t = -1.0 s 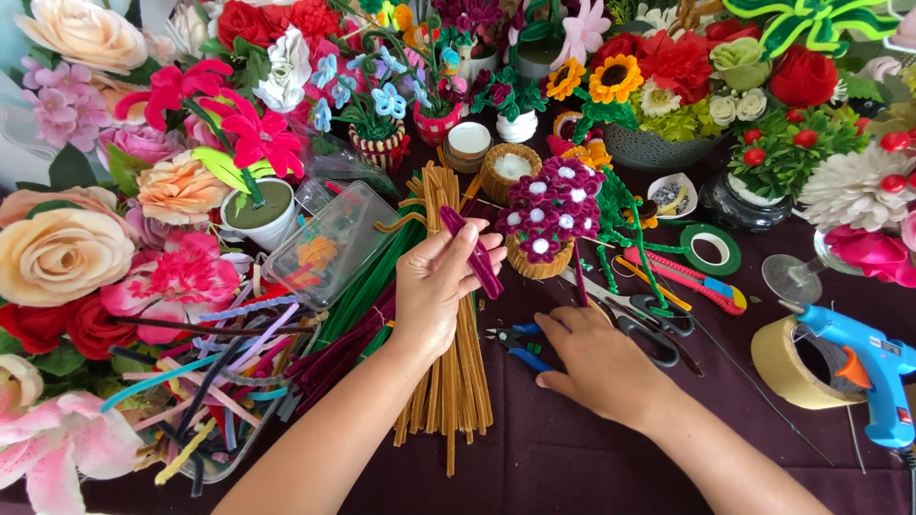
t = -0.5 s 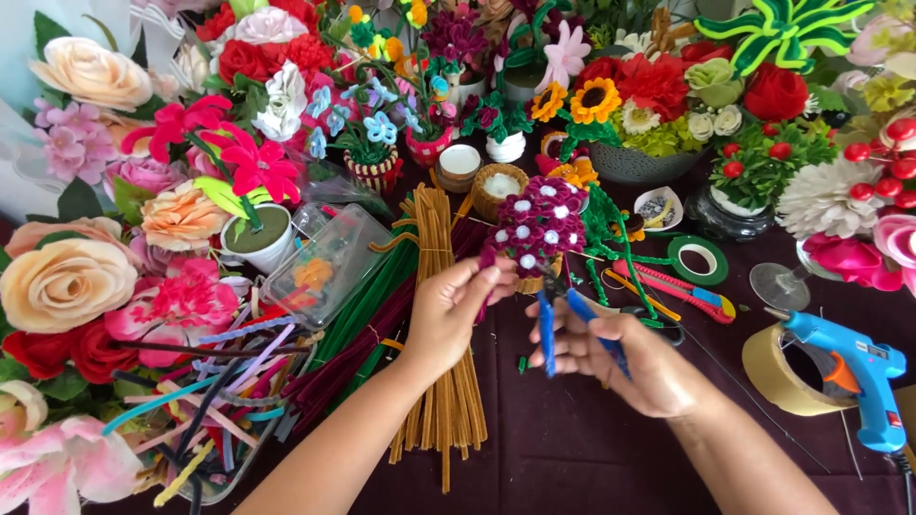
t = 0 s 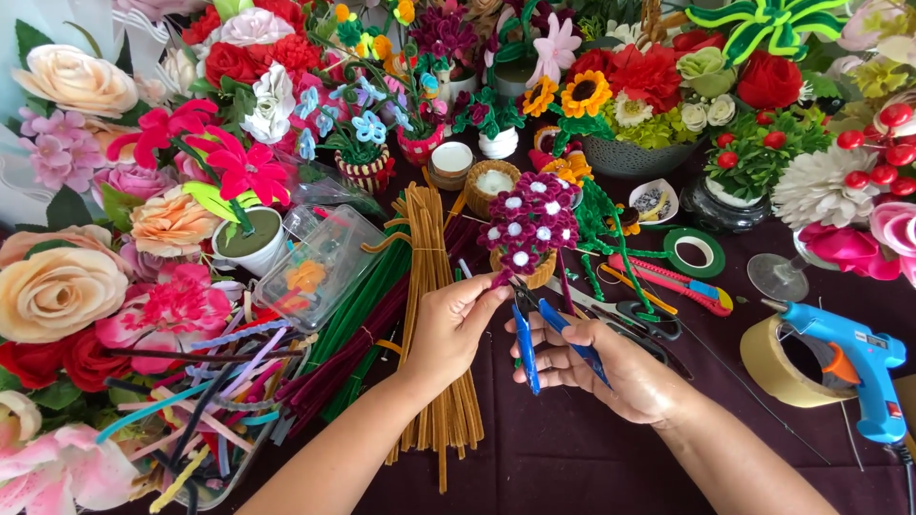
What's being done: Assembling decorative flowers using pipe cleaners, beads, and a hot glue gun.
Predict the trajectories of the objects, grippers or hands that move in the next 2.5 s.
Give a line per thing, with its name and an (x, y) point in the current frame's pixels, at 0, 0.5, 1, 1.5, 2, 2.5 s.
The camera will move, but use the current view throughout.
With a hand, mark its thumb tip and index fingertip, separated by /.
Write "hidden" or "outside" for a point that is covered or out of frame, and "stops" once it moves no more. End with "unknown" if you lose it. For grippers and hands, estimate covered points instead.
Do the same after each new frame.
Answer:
blue-handled wire cutters: (538, 323) (537, 328) (527, 331) (502, 332) (500, 341) (504, 343)
folded magenta pipe cleaner: (498, 283) (502, 289) (497, 287) (448, 271) (461, 279) (464, 280)
left hand: (504, 292)/(519, 285) (496, 294)/(509, 280) (493, 292)/(505, 274) (434, 250)/(455, 235) (450, 259)/(468, 246) (457, 256)/(468, 244)
right hand: (562, 330)/(514, 331) (561, 339)/(510, 335) (548, 327)/(500, 337) (509, 354)/(510, 312) (503, 360)/(503, 313) (505, 360)/(508, 324)

